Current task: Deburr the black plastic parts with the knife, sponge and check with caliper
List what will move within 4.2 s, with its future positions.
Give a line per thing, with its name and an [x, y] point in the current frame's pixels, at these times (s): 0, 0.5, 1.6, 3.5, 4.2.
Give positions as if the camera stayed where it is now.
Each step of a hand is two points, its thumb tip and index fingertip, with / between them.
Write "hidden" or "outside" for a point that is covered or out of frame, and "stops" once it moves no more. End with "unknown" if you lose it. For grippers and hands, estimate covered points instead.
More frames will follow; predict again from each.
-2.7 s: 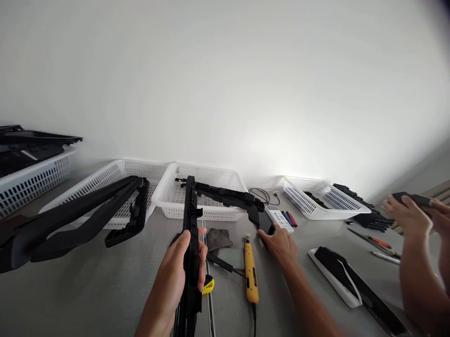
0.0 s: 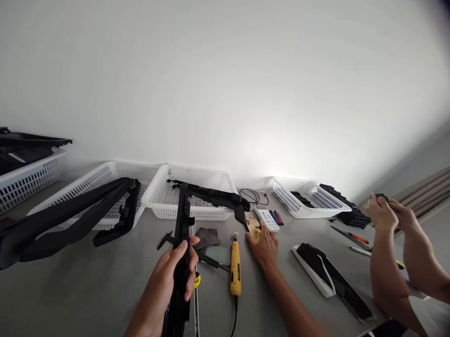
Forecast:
long black plastic part: [181, 267] [182, 265] [181, 263] hidden [165, 275]
right hand: [250, 232]/[260, 222] [250, 232]/[258, 223] [249, 231]/[259, 220] [250, 233]/[262, 225] [252, 234]/[260, 231]

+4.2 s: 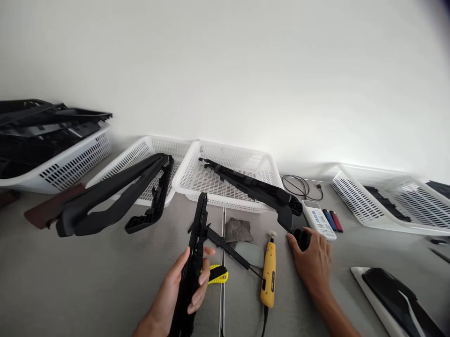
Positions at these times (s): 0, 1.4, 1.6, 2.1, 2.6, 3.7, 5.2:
long black plastic part: [193, 267] [170, 330] outside outside [182, 324] [182, 324] [193, 296]
yellow and black utility knife: [214, 274] [232, 302] [252, 308] [253, 284] [249, 282] [248, 306] [235, 296]
left hand: [190, 246]/[212, 252] [158, 331]/[187, 321] [169, 324]/[194, 311] [184, 309]/[208, 298] [183, 304]/[207, 291] [184, 304]/[206, 295] [198, 330]/[204, 310]
right hand: [292, 232]/[302, 228] [240, 328]/[224, 302] [263, 334]/outside [252, 302]/[258, 303] [252, 293]/[260, 296] [249, 320]/[257, 315] [244, 298]/[252, 301]

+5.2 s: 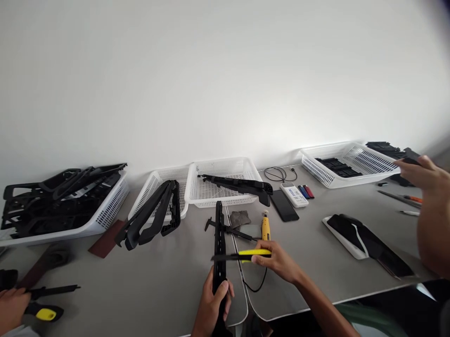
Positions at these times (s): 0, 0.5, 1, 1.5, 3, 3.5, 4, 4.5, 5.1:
long black plastic part: [220, 264] [217, 262] [227, 243] [225, 247] [217, 214] [217, 215] [214, 216] [214, 220] [209, 219]
yellow and black utility knife: [246, 256] [250, 247] [257, 227] [259, 231] [247, 208] [244, 218] [241, 222] [239, 227] [238, 234]
left hand: [228, 277]/[230, 272] [228, 275]/[226, 258] [235, 271]/[232, 269] [235, 273]/[228, 262] [216, 227]/[223, 223] [210, 226]/[225, 227] [207, 228]/[220, 219] [207, 229]/[217, 224] [195, 228]/[213, 233]
right hand: [250, 253]/[258, 257] [254, 248]/[260, 252] [260, 233]/[260, 232] [266, 241]/[261, 236] [253, 212]/[247, 208] [250, 219]/[246, 218] [247, 223]/[244, 223] [247, 228]/[243, 228] [246, 230]/[245, 232]

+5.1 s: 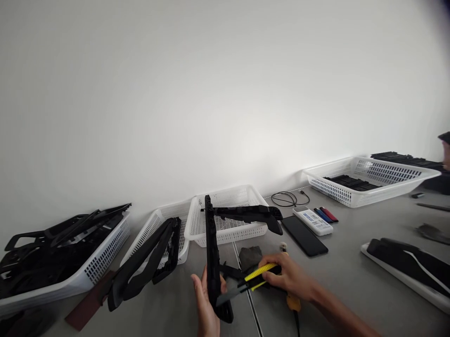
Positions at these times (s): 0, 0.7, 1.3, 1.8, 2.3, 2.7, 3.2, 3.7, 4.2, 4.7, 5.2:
long black plastic part: [213, 257] [216, 257] [223, 258] [226, 262] [226, 271] [228, 273] [230, 277] [226, 290] [225, 292] [236, 307] [233, 304]
yellow and black utility knife: [252, 280] [258, 283] [255, 258] [257, 252] [256, 252] [259, 251] [261, 246] [253, 262] [255, 262] [265, 266] [267, 242]
left hand: [196, 271]/[219, 279] [199, 270]/[221, 272] [207, 272]/[226, 266] [221, 270]/[232, 272] [232, 272]/[234, 269] [235, 273]/[237, 282] [234, 272]/[239, 272] [226, 269]/[232, 270] [222, 273]/[234, 287] [241, 290]/[256, 303] [234, 284]/[247, 267]
right hand: [262, 272]/[261, 276] [267, 272]/[266, 276] [261, 256]/[260, 261] [264, 251]/[263, 256] [263, 252]/[262, 256] [264, 249]/[264, 254] [267, 244]/[265, 249] [261, 259]/[262, 265] [262, 257]/[261, 261] [266, 252]/[280, 265] [272, 236]/[279, 249]

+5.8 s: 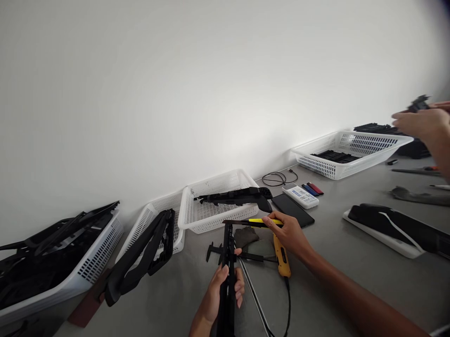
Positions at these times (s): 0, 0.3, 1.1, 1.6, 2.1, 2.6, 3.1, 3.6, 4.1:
yellow and black utility knife: [256, 222] [254, 222] [250, 228] [249, 232] [248, 242] [245, 250] [251, 256] stops
left hand: [227, 264]/[241, 247] [224, 263]/[239, 246] [223, 262]/[236, 246] [220, 261]/[235, 247] [211, 253]/[234, 255] [213, 252]/[226, 242] [221, 252]/[225, 242] stops
right hand: [262, 216]/[267, 227] [259, 219]/[264, 225] [254, 227]/[257, 229] [252, 231]/[255, 232] [250, 238]/[253, 241] [248, 238]/[258, 251] [286, 202]/[288, 205] [284, 216]/[293, 201] [282, 217]/[288, 200]

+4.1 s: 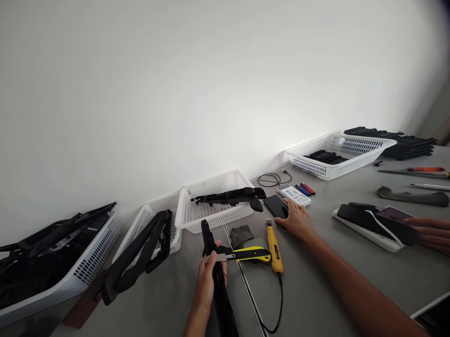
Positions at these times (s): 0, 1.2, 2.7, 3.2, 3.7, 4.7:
right hand: [277, 216]/[282, 200] [280, 212]/[283, 206] [280, 213]/[282, 206] [279, 213]/[283, 202] [276, 216]/[282, 202] [272, 213]/[274, 212]

